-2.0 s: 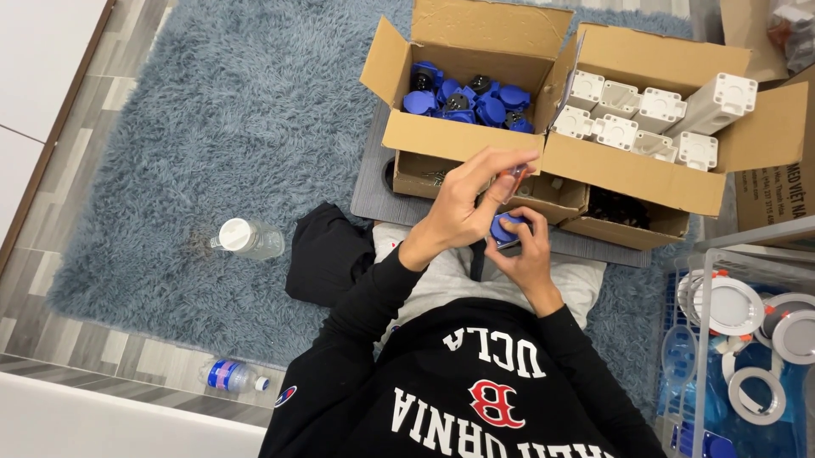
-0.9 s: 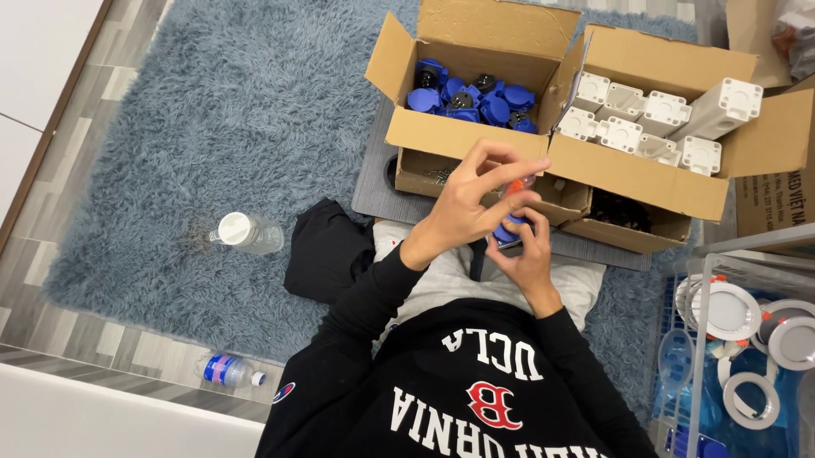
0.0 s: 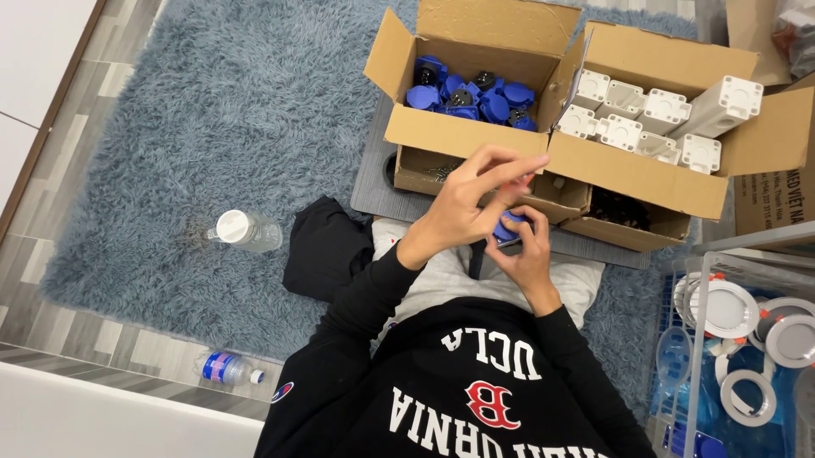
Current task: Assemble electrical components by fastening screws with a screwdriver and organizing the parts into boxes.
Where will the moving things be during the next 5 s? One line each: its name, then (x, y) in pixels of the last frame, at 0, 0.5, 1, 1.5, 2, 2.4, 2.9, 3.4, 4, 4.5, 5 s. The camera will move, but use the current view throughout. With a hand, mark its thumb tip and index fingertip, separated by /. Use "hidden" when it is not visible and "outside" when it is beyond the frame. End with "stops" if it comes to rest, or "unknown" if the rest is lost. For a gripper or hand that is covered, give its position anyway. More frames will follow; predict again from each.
orange-handled screwdriver: (517, 190) (517, 187) (500, 172) (460, 264) (470, 263) stops
assembled white socket box with blue cap: (508, 228) (508, 229) (506, 230) (508, 224) (514, 223) (502, 245) (500, 238) (506, 245) stops
left hand: (528, 188)/(544, 160) (524, 185)/(548, 160) (526, 190)/(518, 128) (465, 290)/(480, 266) (480, 265)/(482, 255) (476, 232)/(498, 231) (493, 263)/(489, 208) (491, 247)/(500, 213) (506, 274)/(508, 215) (500, 254)/(504, 220) (505, 268)/(509, 215)
right hand: (492, 235)/(506, 222) (493, 235)/(506, 222) (494, 237)/(506, 224) (489, 240)/(519, 217) (505, 234)/(531, 208) (492, 261)/(518, 225) (525, 261)/(525, 218) (500, 267)/(519, 229) (514, 258)/(521, 223) (497, 271)/(515, 227) (503, 268)/(517, 222)

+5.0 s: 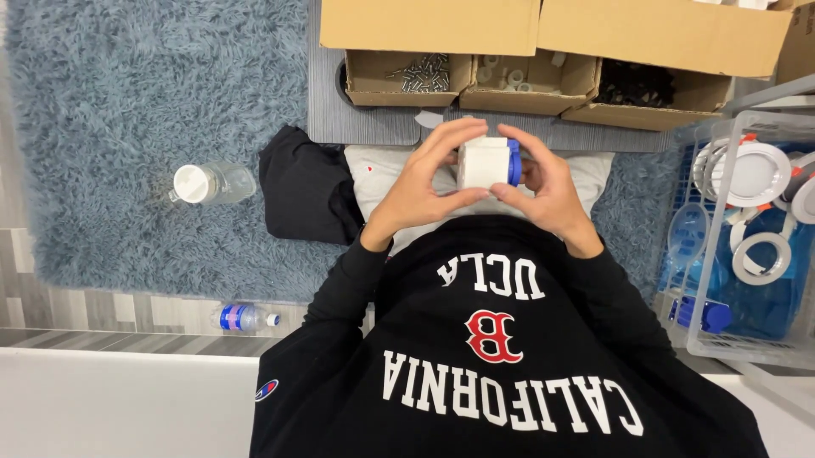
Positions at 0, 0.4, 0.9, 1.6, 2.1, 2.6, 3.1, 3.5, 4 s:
left hand: (491, 195)/(489, 126) (463, 158)/(479, 129) (493, 197)/(488, 133) (478, 172)/(479, 128) (490, 200)/(480, 120) (487, 185)/(487, 137) (479, 170)/(483, 123) (491, 190)/(487, 129) (492, 190)/(489, 134)
right hand: (491, 188)/(504, 127) (484, 195)/(490, 146) (520, 157)/(508, 119) (485, 196)/(498, 132) (502, 177)/(510, 121) (488, 196)/(501, 121) (491, 193)/(502, 136) (519, 160)/(511, 117) (495, 191)/(505, 132)

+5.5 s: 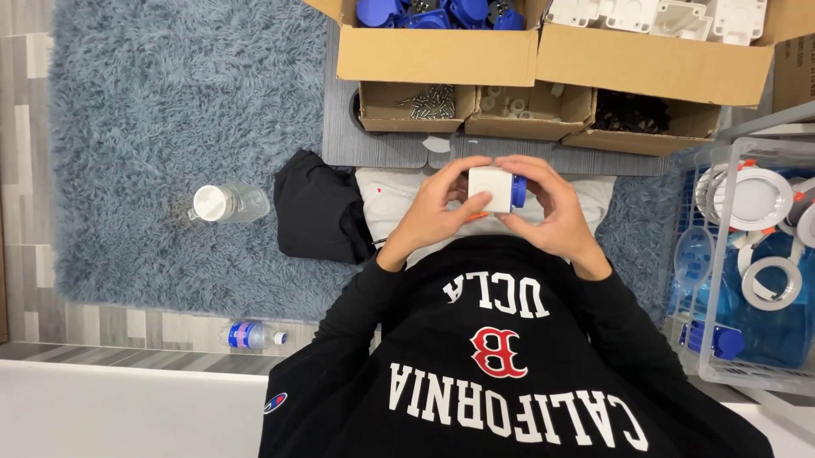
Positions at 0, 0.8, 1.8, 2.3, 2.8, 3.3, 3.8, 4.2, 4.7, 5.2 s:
assembled white socket box with blue cap: (495, 190) (496, 187) (539, 179) (632, 194) outside (768, 334) (738, 304) stops
blue and black socket insert: hidden hidden hidden hidden hidden hidden hidden hidden (453, 51) (492, 165)
left hand: (490, 196)/(491, 156) (488, 198)/(484, 151) (506, 210)/(508, 169) (540, 231)/(556, 195) (534, 233)/(546, 215) (520, 218)/(531, 199) outside outside (459, 81)/(460, 25) (495, 185)/(498, 149)
right hand: (492, 218)/(503, 165) (498, 211)/(507, 163) (522, 208)/(527, 180) (607, 221)/(617, 184) (771, 320)/(805, 318) (742, 314)/(740, 310) (748, 215)/(754, 216) (639, 96)/(653, 100) (607, 77)/(630, 87) (626, 96)/(622, 87)

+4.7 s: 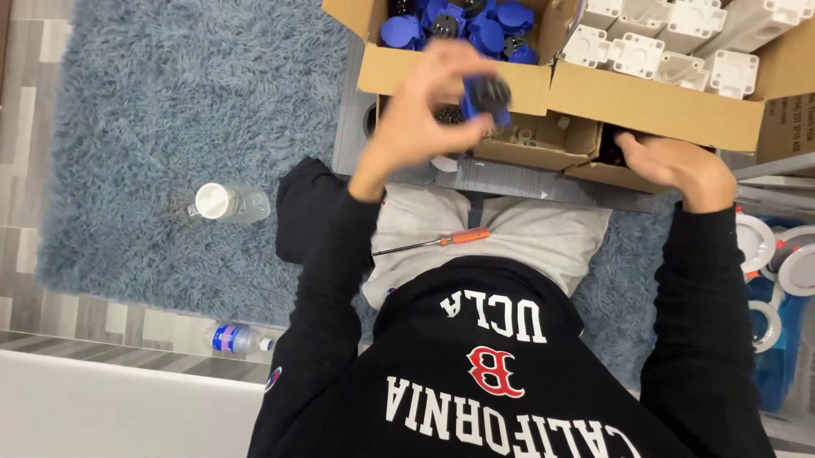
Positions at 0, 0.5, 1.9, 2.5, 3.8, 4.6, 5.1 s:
blue and black socket insert: (485, 98) (504, 200) (508, 175) (508, 176) (507, 180) (502, 185) (502, 187)
black rubber gasket: hidden hidden (517, 179) (509, 182) (506, 184) (501, 190) (501, 191)
left hand: (488, 125)/(495, 76) (505, 219)/(511, 186) (494, 198)/(500, 198) (495, 183)/(503, 185) (491, 190)/(494, 190) (504, 202)/(494, 171) (501, 203)/(492, 176)
right hand: (618, 131)/(636, 140) (631, 148)/(627, 139) (530, 179)/(535, 172) (525, 185)/(521, 186) (523, 195)/(518, 194) (520, 199)/(515, 199) (519, 205)/(516, 202)

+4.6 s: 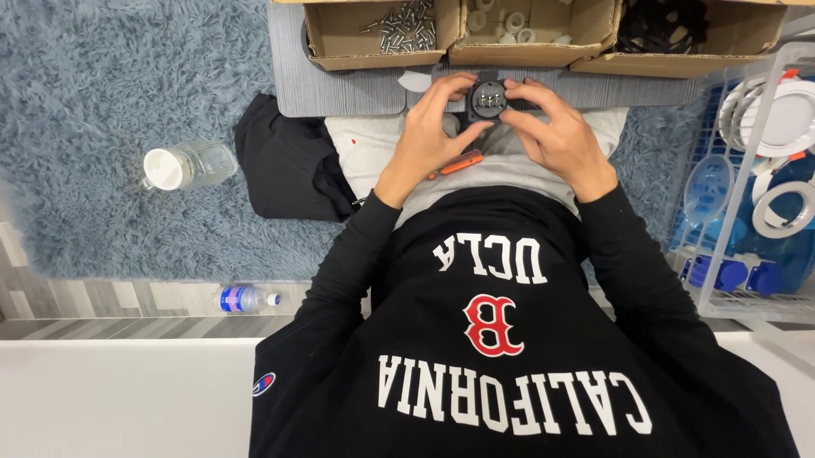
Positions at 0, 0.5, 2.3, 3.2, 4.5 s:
blue and black socket insert: (486, 99) (488, 102) (467, 120) (469, 133) (500, 152)
black rubber gasket: (486, 106) (486, 108) (467, 128) (478, 132) hidden
white square socket housing: hidden hidden hidden (596, 107) (523, 150)
left hand: (491, 122)/(474, 82) (487, 122)/(473, 89) (445, 109)/(474, 80) (480, 170)/(465, 101) (511, 194)/(513, 130)

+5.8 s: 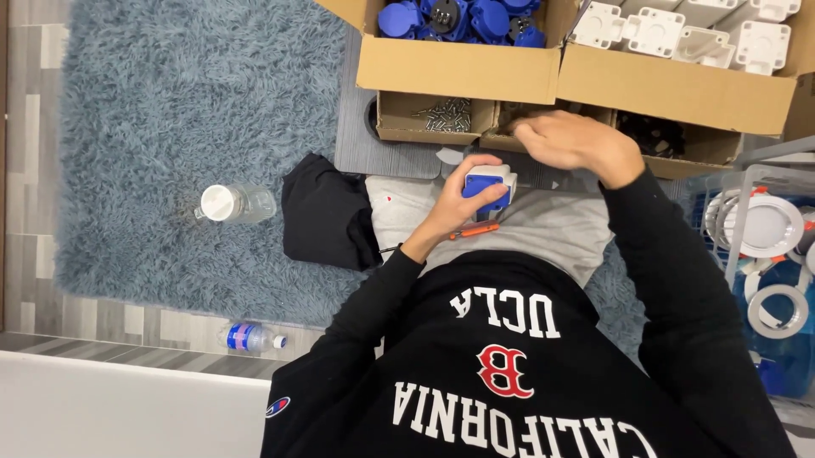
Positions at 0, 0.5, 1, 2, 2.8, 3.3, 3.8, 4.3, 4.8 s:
orange-handled screwdriver: (465, 233) (465, 233) (465, 233) (465, 233) (465, 233) (465, 233) (465, 233) (407, 234) (456, 202)
blue and black socket insert: (485, 191) (485, 191) (488, 193) (498, 200) (522, 223) (495, 190) (507, 178) (510, 168) (510, 168)
white square socket housing: (494, 178) (494, 176) (498, 179) (504, 182) (521, 203) (496, 177) (500, 182) (502, 172) (502, 172)
small white cable gland: hidden (540, 124) (540, 176) (525, 187) hidden hidden hidden hidden hidden
left hand: (505, 190)/(501, 160) (505, 188)/(500, 160) (505, 186)/(503, 159) (525, 211)/(511, 168) (544, 228)/(530, 181) (521, 206)/(498, 165) (523, 205)/(504, 158) (512, 194)/(487, 161) (450, 209)/(442, 199)
right hand: (514, 126)/(517, 142) (529, 129)/(522, 118) (530, 186)/(541, 170) (528, 194)/(530, 189) (546, 181)/(533, 193) (508, 224)/(508, 216) (500, 248)/(497, 236) (474, 242)/(475, 225) (508, 240)/(501, 219)

